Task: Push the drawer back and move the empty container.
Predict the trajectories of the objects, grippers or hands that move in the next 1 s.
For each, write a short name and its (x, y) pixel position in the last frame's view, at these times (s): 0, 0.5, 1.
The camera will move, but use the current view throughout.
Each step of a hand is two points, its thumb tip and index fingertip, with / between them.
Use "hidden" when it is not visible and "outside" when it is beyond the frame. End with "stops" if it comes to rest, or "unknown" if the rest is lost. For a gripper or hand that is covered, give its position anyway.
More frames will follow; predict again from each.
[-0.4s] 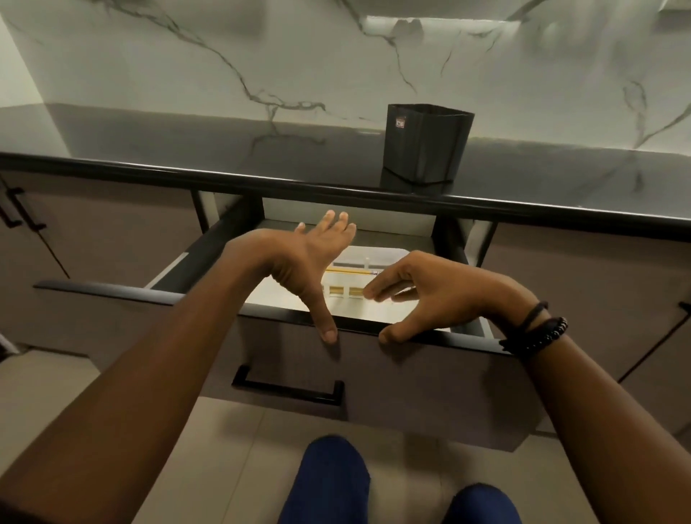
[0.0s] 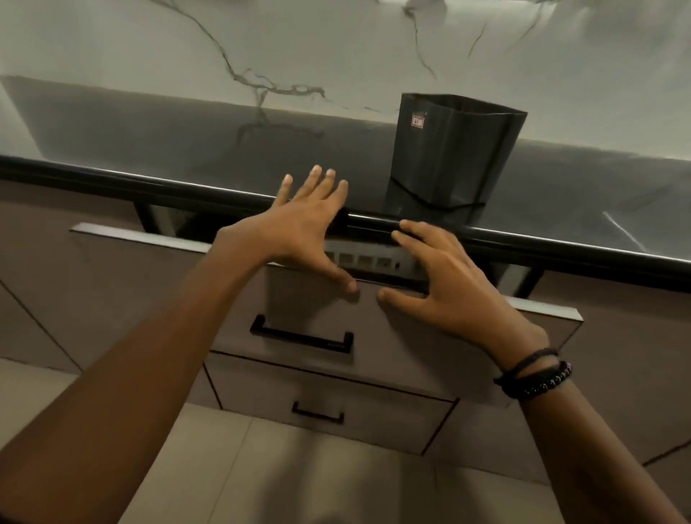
wide brown drawer with black handle: (306, 319) (341, 236) (342, 207)
left hand: (355, 284)/(346, 180) (347, 241)/(339, 195) (401, 153)/(372, 133)
right hand: (383, 292)/(395, 227) (409, 240)/(398, 207) (448, 149)/(486, 157)

